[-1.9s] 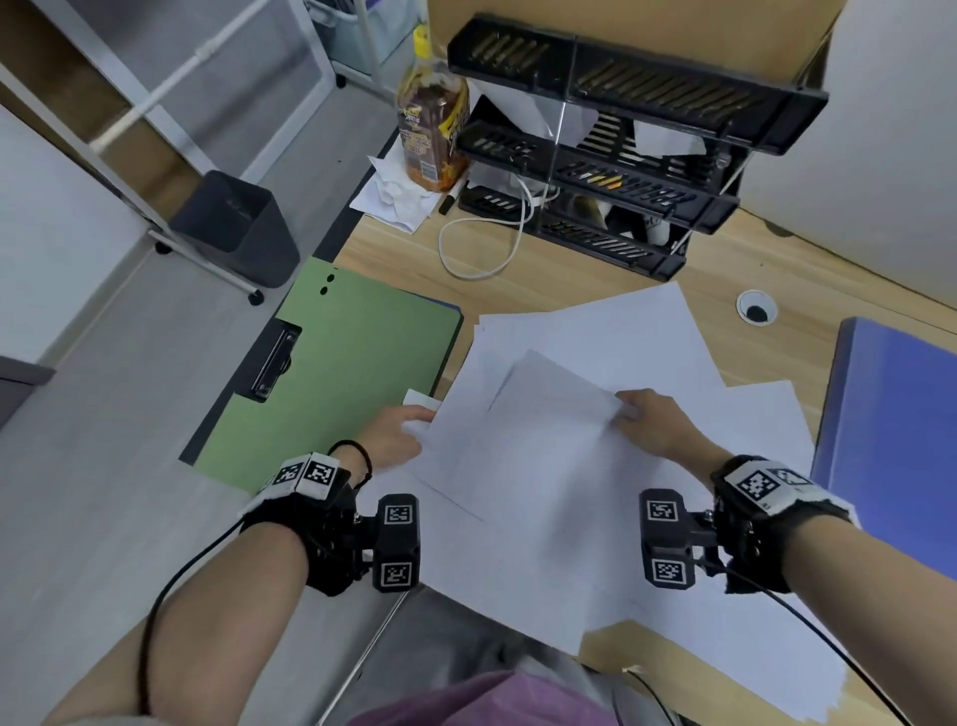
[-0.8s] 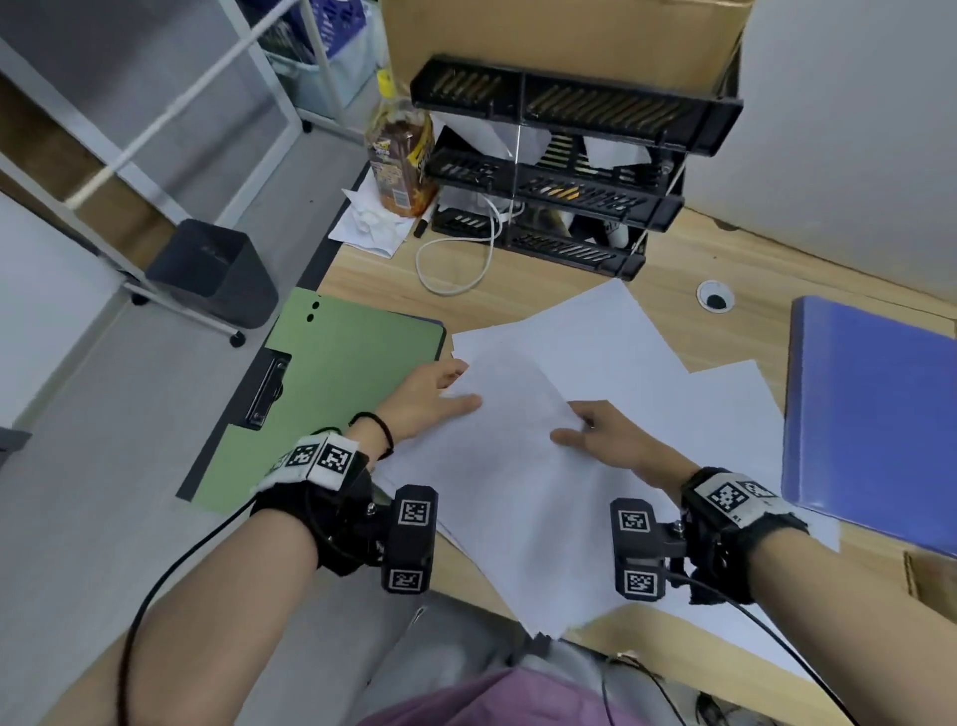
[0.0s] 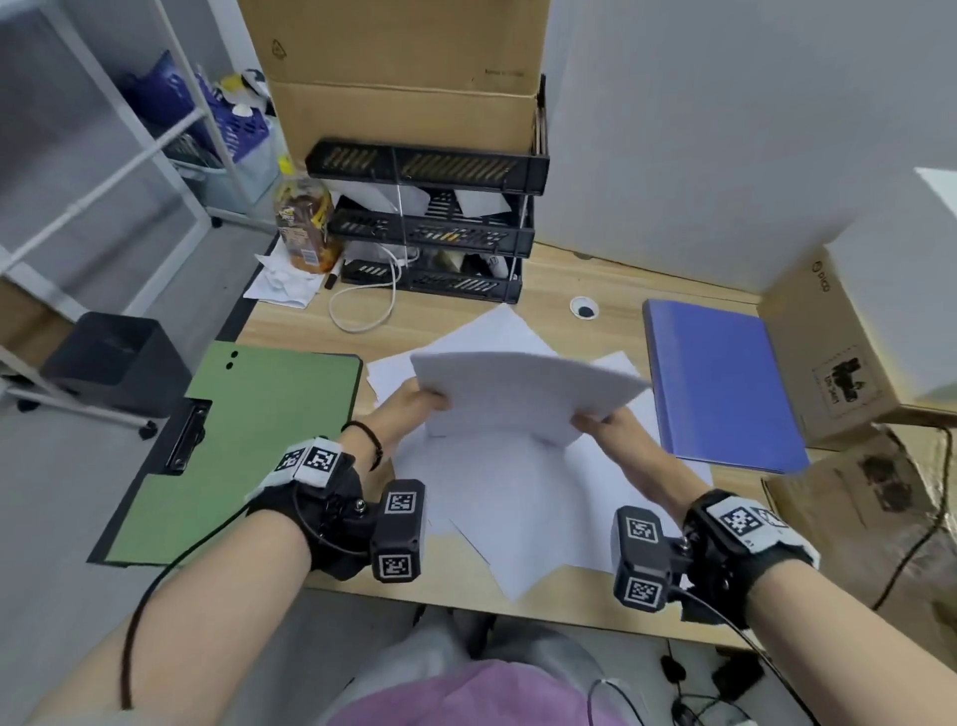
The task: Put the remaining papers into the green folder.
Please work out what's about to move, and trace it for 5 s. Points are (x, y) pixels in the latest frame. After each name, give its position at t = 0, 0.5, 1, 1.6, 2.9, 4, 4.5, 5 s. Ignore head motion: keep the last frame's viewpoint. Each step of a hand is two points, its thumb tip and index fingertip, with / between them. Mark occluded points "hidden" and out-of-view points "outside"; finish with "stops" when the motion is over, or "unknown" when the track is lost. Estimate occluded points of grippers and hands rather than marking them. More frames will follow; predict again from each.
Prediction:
stack of white papers: (520, 392) (552, 418) (540, 433) (506, 400) (529, 433) (568, 376) (564, 379) (551, 379)
left hand: (446, 404)/(463, 382) (477, 400)/(479, 392) (446, 366)/(447, 356) (468, 357)/(448, 341) (490, 412)/(485, 399) (517, 385)/(517, 365) (489, 382)/(506, 359) (471, 392)/(495, 381)
right hand: (574, 412)/(565, 390) (609, 404)/(594, 402) (586, 443)/(580, 450) (553, 419)/(537, 419) (566, 441)/(548, 444) (624, 389)/(606, 373) (642, 367)/(624, 345) (624, 383)/(599, 373)

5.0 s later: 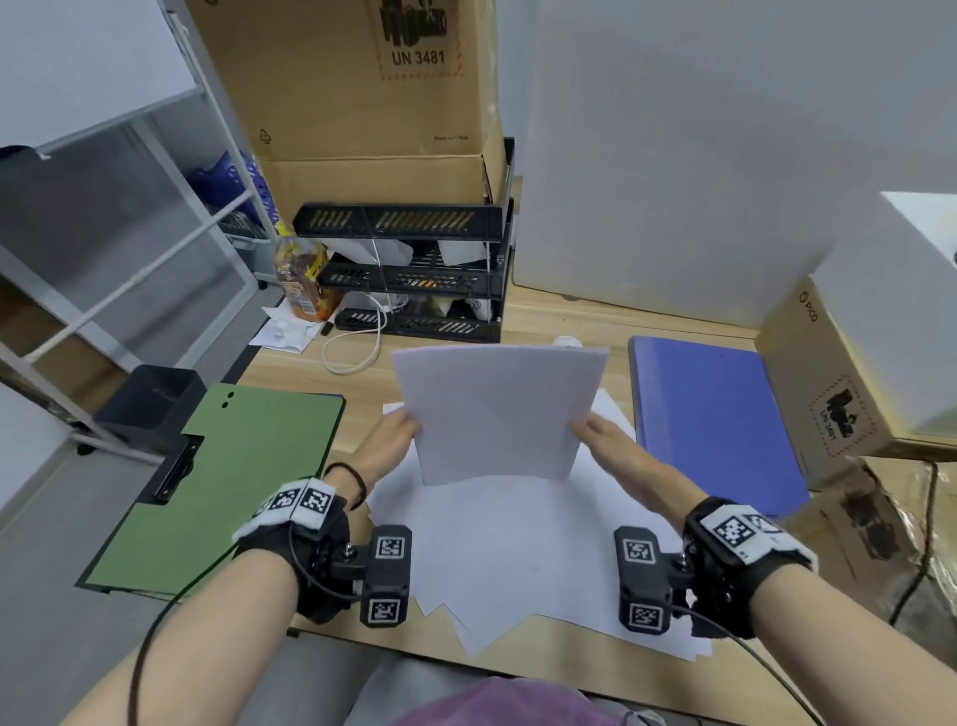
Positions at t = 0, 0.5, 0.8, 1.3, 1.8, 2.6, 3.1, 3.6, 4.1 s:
stack of white papers: (498, 412) (501, 480) (499, 478) (514, 366) (514, 413) (525, 344) (532, 342) (515, 405) (515, 421)
left hand: (417, 424)/(442, 413) (448, 393)/(437, 350) (434, 388)/(432, 386) (422, 346)/(426, 331) (409, 425)/(440, 401) (456, 385)/(461, 392) (481, 365)/(481, 347) (450, 411)/(464, 394) (442, 438)/(463, 422)
right hand: (570, 415)/(550, 406) (553, 410)/(575, 426) (567, 429)/(574, 442) (621, 361)/(611, 342) (597, 414)/(586, 405) (604, 390)/(591, 375) (596, 388)/(581, 376) (570, 423)/(557, 408) (556, 430)/(543, 424)

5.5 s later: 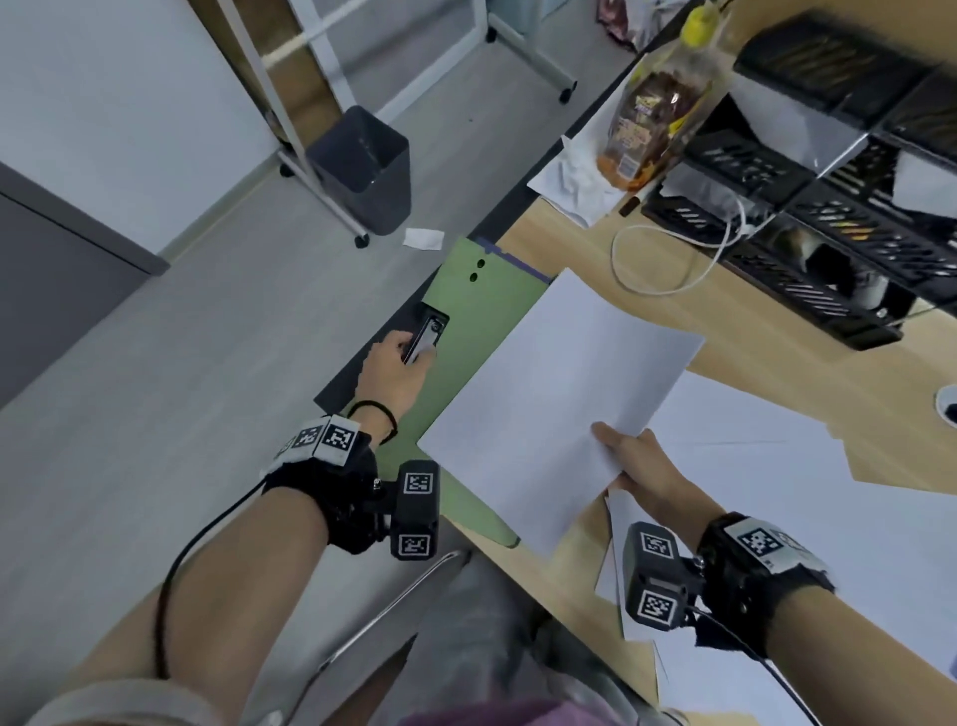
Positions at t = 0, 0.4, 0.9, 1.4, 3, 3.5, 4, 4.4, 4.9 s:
stack of white papers: (556, 401) (598, 402) (826, 551) (845, 621) (883, 506) (720, 451) (677, 517) (756, 568) (777, 551)
green clip folder: (471, 352) (499, 363) (732, 501) (761, 560) hidden (880, 595) (604, 452) (642, 481) (642, 481)
left hand: (429, 348)/(417, 341) (448, 344)/(451, 345) (679, 452)/(700, 436) (726, 537)/(734, 544) unknown
right hand: (594, 424)/(585, 417) (641, 426)/(629, 415) (891, 587)/(869, 576) (929, 670)/(896, 651) outside (782, 476)/(765, 460) (739, 535)/(722, 536) (831, 600)/(806, 602) (856, 572)/(829, 572)

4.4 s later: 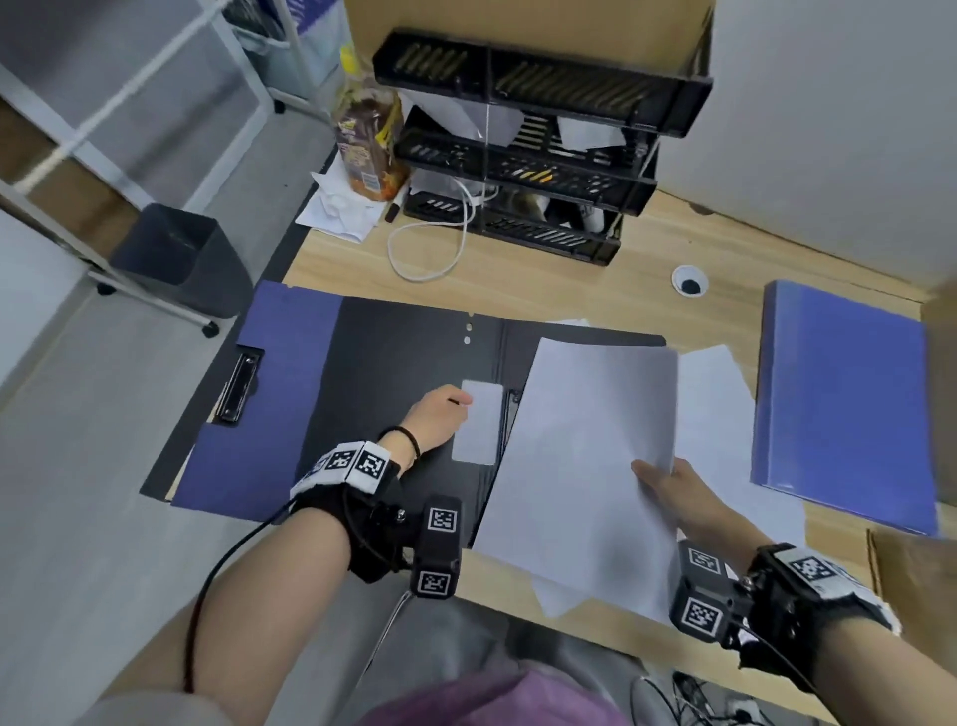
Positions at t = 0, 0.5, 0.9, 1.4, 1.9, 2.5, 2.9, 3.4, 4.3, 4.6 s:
stack of white papers: (586, 467) (598, 446) (589, 440) (585, 445) (578, 439) (582, 443) (582, 443) (582, 443) hidden hidden
green clip folder: (481, 442) (481, 442) (481, 442) (481, 442) (481, 442) (481, 442) (481, 442) (487, 437) (590, 450) (575, 452)
left hand: (457, 411)/(474, 404) (520, 411)/(495, 396) (523, 424)/(506, 389) (520, 427)/(505, 382) (518, 426)/(500, 380) (524, 426)/(525, 358) (468, 413)/(472, 378) (317, 437)/(302, 415) (599, 408)/(608, 393) (519, 422)/(518, 412)
right hand: (635, 464)/(626, 476) (647, 434)/(634, 444) (641, 438)/(642, 459) (637, 437)/(643, 455) (629, 430)/(624, 445) (682, 423)/(682, 432) (598, 424)/(589, 433) (515, 447)/(514, 434) (681, 406)/(638, 429) (716, 484)/(696, 490)

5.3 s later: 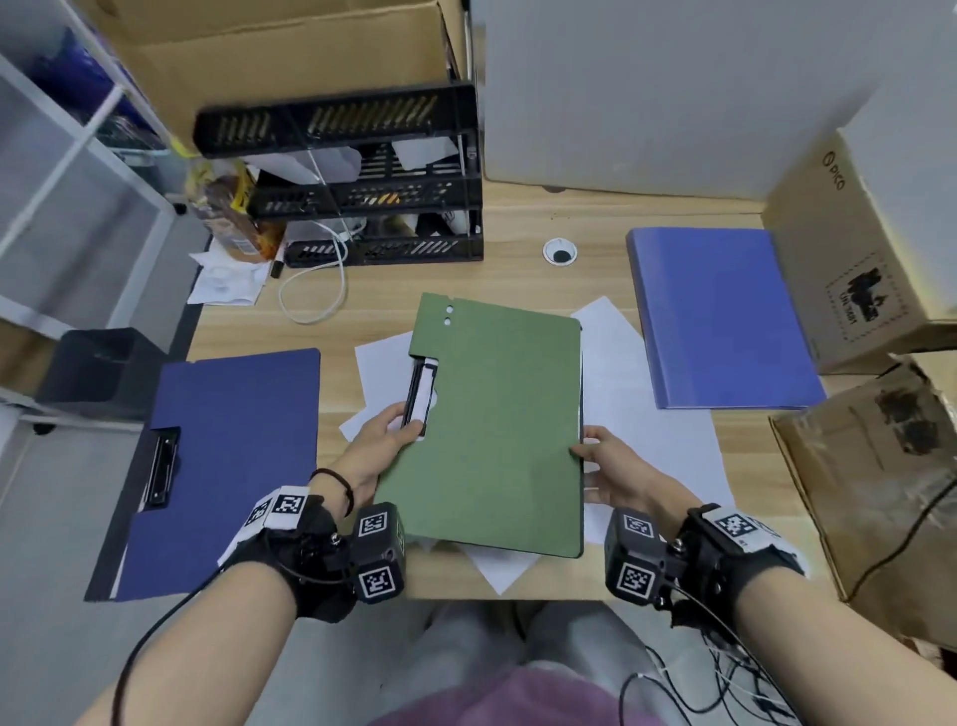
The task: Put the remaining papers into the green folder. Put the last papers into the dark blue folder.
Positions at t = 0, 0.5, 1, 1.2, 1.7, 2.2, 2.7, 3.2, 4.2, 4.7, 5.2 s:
green clip folder: (490, 427) (583, 314) (665, 323) (673, 313) (725, 318) stops
loose white sheets: (621, 412) (621, 412) (621, 412) (621, 412) (621, 412) (621, 412) (510, 435) (493, 447) (483, 463) (548, 457) (511, 459)
left hand: (421, 423)/(427, 412) (512, 312)/(520, 306) (618, 337)/(626, 312) (628, 329)/(610, 297) (664, 361)/(651, 314) (556, 365)/(561, 340) (401, 458)/(379, 417) (414, 474)/(405, 445) (395, 443)/(386, 423) (394, 437)/(396, 447) (369, 452)/(379, 444)
right hand: (575, 452)/(568, 441) (669, 389)/(668, 386) (713, 404)/(703, 405) (712, 394)/(689, 401) (740, 404)/(719, 415) (693, 417)/(681, 415) (547, 450)/(568, 431) (530, 442)/(540, 441) (509, 426)/(506, 424) (601, 415)/(595, 414) (517, 410)/(513, 414)

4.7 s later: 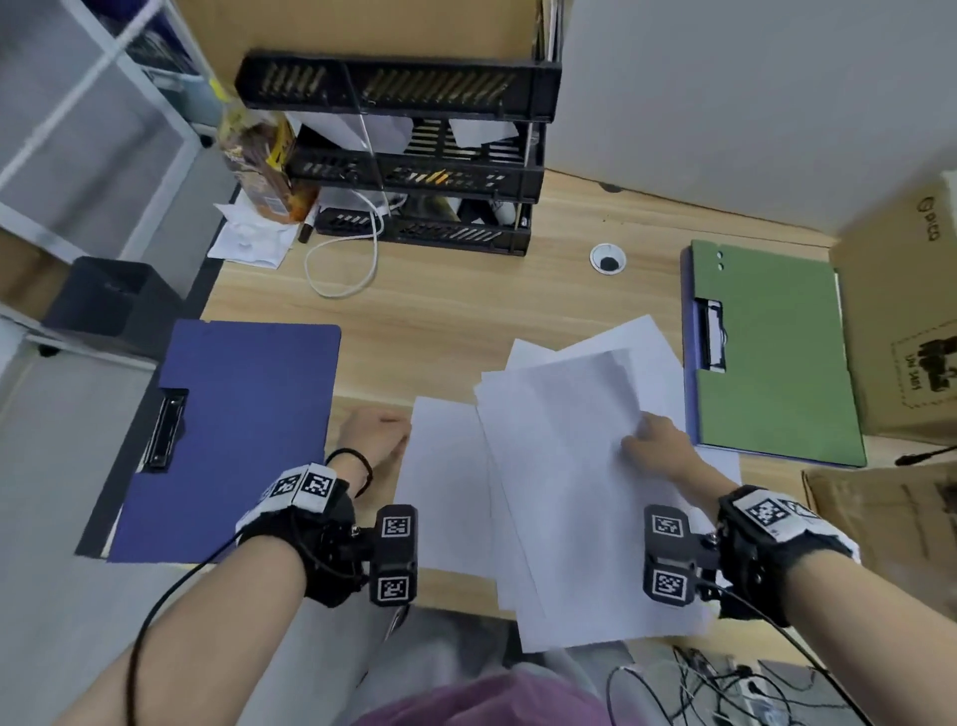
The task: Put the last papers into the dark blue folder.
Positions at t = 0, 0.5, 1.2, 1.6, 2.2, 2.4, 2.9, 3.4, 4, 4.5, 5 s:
loose white sheets: (568, 479) (535, 477) (548, 480) (565, 484) (586, 464) (582, 472) (596, 497) (543, 463) (624, 465) (617, 471) (506, 471)
left hand: (408, 432)/(409, 442) (380, 444)/(392, 437) (381, 476)/(385, 458) (390, 463)/(397, 450) (484, 427)/(483, 416) (481, 433)/(482, 421) (474, 440)/(479, 429) (376, 423)/(382, 411) (539, 435)/(543, 380) (532, 433)/(528, 421) (438, 465)/(428, 444)
right hand: (629, 441)/(622, 437) (540, 420)/(536, 426) (491, 459)/(492, 415) (512, 464)/(507, 450) (603, 460)/(604, 394) (595, 455)/(600, 396) (597, 465)/(597, 433) (548, 380)/(550, 364) (721, 420)/(717, 412) (727, 449)/(726, 441) (591, 434)/(584, 431)

